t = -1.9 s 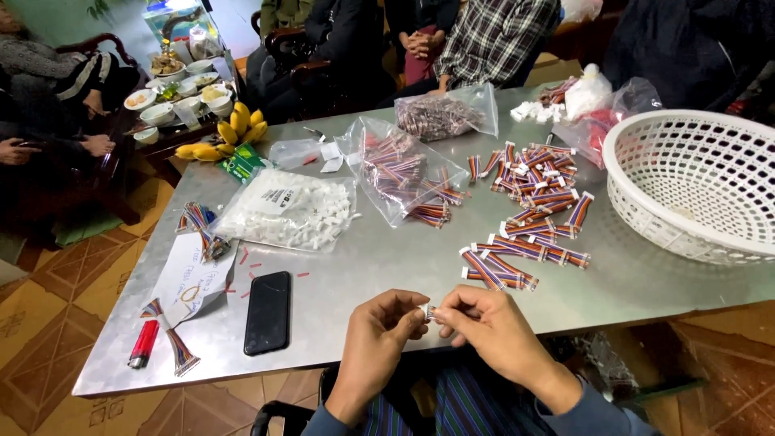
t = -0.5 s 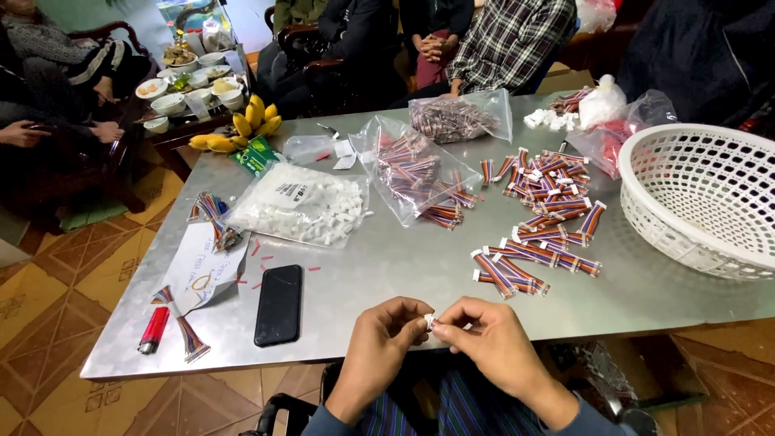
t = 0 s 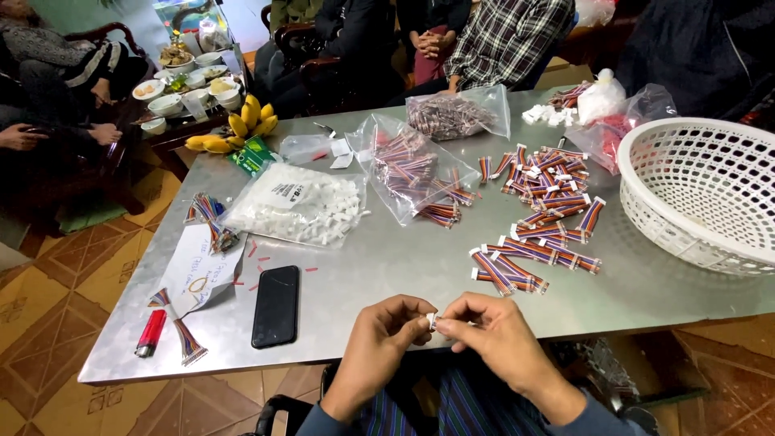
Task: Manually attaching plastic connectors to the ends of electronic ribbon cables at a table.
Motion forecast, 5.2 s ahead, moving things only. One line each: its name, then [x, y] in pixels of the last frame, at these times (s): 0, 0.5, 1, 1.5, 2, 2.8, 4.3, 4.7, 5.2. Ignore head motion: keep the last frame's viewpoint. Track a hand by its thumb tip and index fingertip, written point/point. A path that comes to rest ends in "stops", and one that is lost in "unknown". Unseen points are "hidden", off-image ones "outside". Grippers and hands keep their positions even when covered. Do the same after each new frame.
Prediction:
left hand: [431, 318]/[436, 317] [433, 318]/[440, 318] [431, 313]/[439, 314] [425, 304]/[435, 314] [431, 307]/[434, 327] [431, 307]/[429, 328] [429, 299]/[427, 324] [422, 305]/[435, 316] [431, 304]/[425, 325]
right hand: [437, 324]/[440, 329] [440, 321]/[439, 327] [438, 325]/[436, 327] [435, 324]/[438, 333] [438, 317]/[441, 332] [435, 323]/[442, 335] [442, 322]/[451, 338] stops

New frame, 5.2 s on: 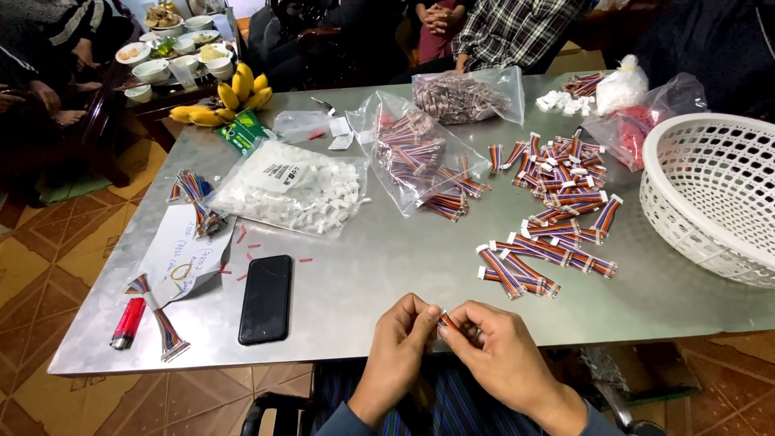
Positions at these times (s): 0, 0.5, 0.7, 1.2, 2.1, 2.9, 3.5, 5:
multicolored ribbon cable: [455, 328] [445, 317] [444, 315] [507, 257] [511, 268] [514, 273] stops
multicolored ribbon cable: hidden hidden hidden hidden [437, 235] [458, 272] [454, 315] [452, 359]
bunch of ribbon cables: [446, 205] [446, 205] [446, 205] [455, 194] [420, 221] stops
small white plastic connector: [441, 316] [434, 307] [433, 305] [457, 286] [494, 256] stops
left hand: [437, 306]/[429, 329] [427, 300]/[426, 323] [429, 302]/[432, 318] [494, 223]/[490, 198] [447, 264]/[416, 243] [450, 294]/[437, 283] [448, 337]/[447, 339] [452, 330]/[448, 338]
right hand: [443, 328]/[458, 343] [443, 321]/[447, 331] [437, 313]/[444, 331] [497, 261]/[506, 271] [500, 259]/[519, 272] [476, 285]/[476, 271] [448, 329]/[453, 342] [441, 348]/[462, 362]

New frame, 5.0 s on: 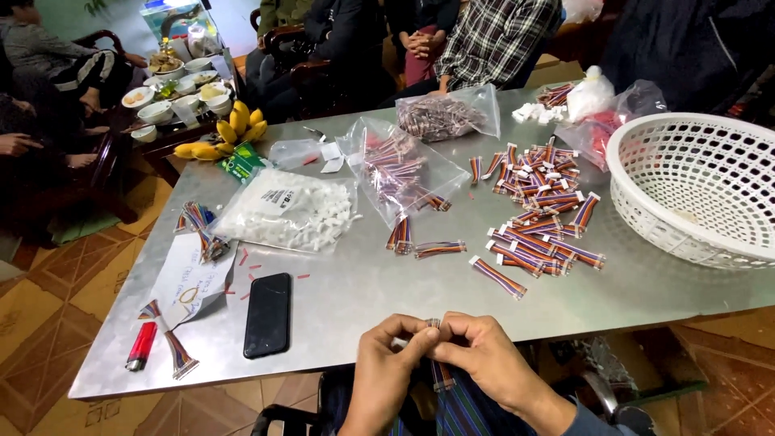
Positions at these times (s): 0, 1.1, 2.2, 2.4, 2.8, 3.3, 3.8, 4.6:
multicolored ribbon cable: [438, 356] [427, 325] [439, 313] [439, 312] [443, 311] [455, 304] [455, 315] [448, 330]
bag of white connectors: [287, 211] [287, 211] [292, 214] [295, 216] [286, 224] stops
left hand: [436, 329]/[433, 338] [432, 314]/[423, 328] [320, 260]/[336, 227] [359, 257]/[343, 227] [365, 230]/[362, 211] [381, 273]/[376, 278] [415, 324]/[414, 310] [416, 321]/[418, 310]
right hand: [428, 347]/[447, 358] [432, 327]/[433, 337] [436, 310]/[440, 324] [434, 312]/[439, 324] [437, 310]/[443, 323] [446, 302]/[454, 314] [444, 311]/[444, 325] [437, 328]/[428, 336]

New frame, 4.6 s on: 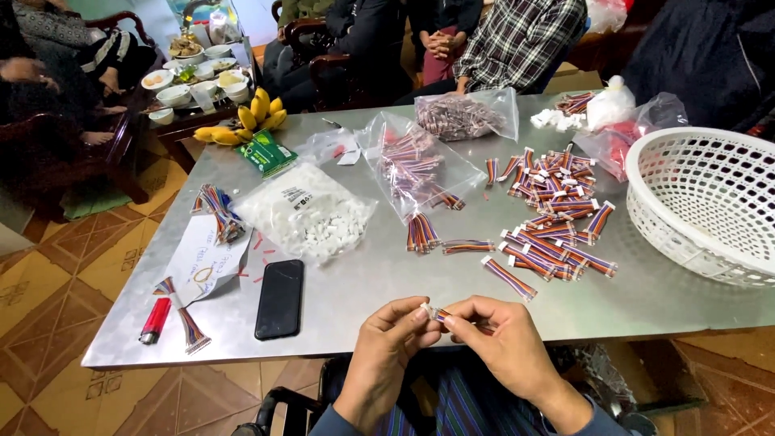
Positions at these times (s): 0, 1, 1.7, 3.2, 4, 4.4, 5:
small white plastic connector: [426, 309] [430, 313] [430, 316] [435, 319] stops
left hand: [426, 312]/[429, 302] [427, 310]/[435, 303] [427, 310]/[437, 305] [432, 313]/[440, 311] [435, 322]/[440, 313] stops
right hand: [447, 319]/[438, 326] [442, 321]/[437, 330] [444, 322]/[445, 335] [447, 324]/[451, 343] [446, 328]/[452, 341] stops

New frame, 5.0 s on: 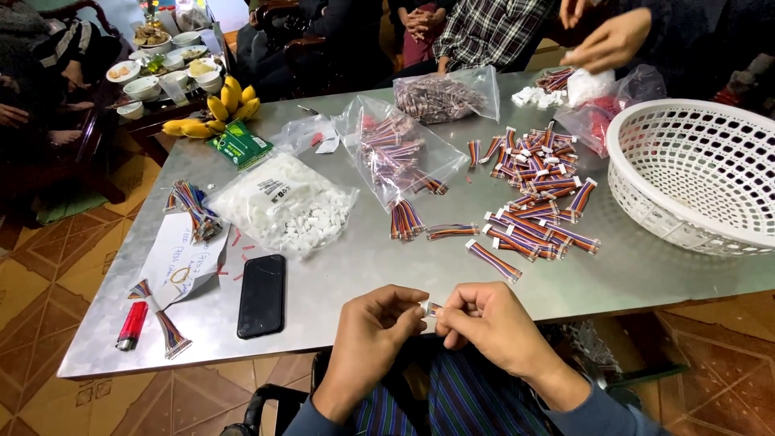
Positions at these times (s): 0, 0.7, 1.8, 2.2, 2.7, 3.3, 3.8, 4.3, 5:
multicolored ribbon cable: [442, 312] [447, 311] [444, 311] [436, 311] [437, 314] [434, 310] [438, 309] [431, 310] [465, 275]
small white plastic connector: [424, 309] [419, 307] [424, 306] [422, 307] [419, 303] [416, 298] [423, 299] [415, 301] [452, 270]
left hand: [425, 310]/[430, 300] [422, 305]/[427, 302] [421, 301]/[431, 300] [417, 298]/[421, 313] [422, 300]/[428, 316] [411, 292]/[418, 310] [419, 297]/[424, 315] [413, 289]/[410, 315] [447, 262]/[444, 281]
right hand: [440, 315]/[442, 330] [429, 310]/[425, 317] [429, 314]/[432, 323] [426, 309]/[429, 316] [428, 307]/[429, 321] [419, 315]/[422, 320] [424, 310]/[422, 318] [420, 315]/[421, 321] [455, 278]/[464, 294]

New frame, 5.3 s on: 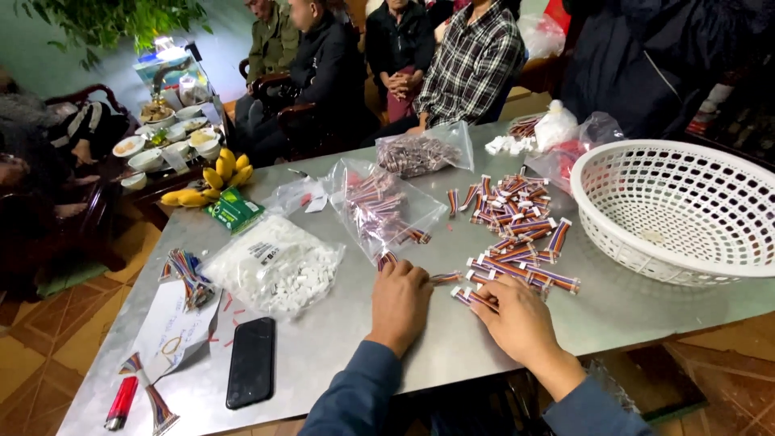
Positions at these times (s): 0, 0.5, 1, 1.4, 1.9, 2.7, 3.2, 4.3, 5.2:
multicolored ribbon cable: [438, 279] [441, 304] [414, 341] [415, 351] [420, 356] [427, 351] [421, 351] [419, 372] [423, 388]
left hand: [428, 282]/[426, 283] [431, 307]/[425, 288] [415, 363]/[407, 378] [414, 368]/[413, 381] [416, 374]/[418, 385] [422, 373]/[417, 387] [420, 372]/[424, 379] [415, 385]/[417, 392] [414, 359]/[418, 367]
right hand: [474, 305]/[484, 307] [442, 309]/[442, 308] [408, 355]/[413, 366] [408, 362]/[411, 370] [410, 363]/[419, 372] [418, 348]/[423, 356] [413, 352]/[423, 367] [410, 360]/[427, 373] [415, 370]/[434, 381]

